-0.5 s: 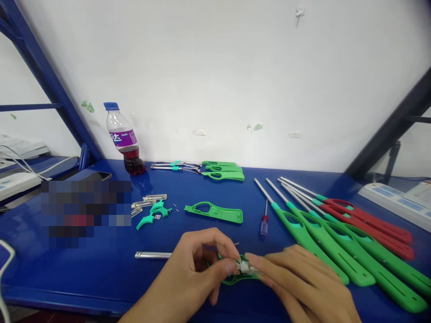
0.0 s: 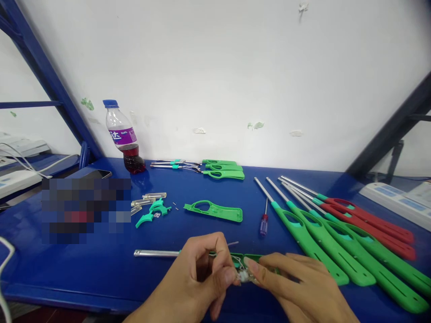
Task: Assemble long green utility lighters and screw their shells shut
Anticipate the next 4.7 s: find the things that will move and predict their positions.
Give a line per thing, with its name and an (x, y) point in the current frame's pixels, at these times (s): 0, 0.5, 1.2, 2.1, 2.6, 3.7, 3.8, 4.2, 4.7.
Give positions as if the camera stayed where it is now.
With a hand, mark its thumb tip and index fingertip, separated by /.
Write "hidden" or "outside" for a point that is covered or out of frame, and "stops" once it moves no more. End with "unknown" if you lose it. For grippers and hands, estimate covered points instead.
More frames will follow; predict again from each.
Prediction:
small clear lighter gas tank: (250, 277) (259, 271) (257, 247) (256, 254) (255, 253) (254, 253) stops
left hand: (251, 270)/(216, 275) (244, 255)/(236, 261) (227, 247)/(228, 258) (226, 245)/(237, 254) (229, 249)/(241, 254) (231, 250)/(240, 257) (231, 250)/(240, 257) (232, 248)/(241, 255) (229, 250)/(240, 258)
right hand: (281, 270)/(247, 269) (275, 270)/(259, 263) (270, 253)/(253, 241) (269, 258)/(249, 246) (271, 261)/(248, 242) (271, 262)/(249, 243) (270, 262)/(249, 243) (272, 261)/(248, 247) (277, 262)/(247, 250)

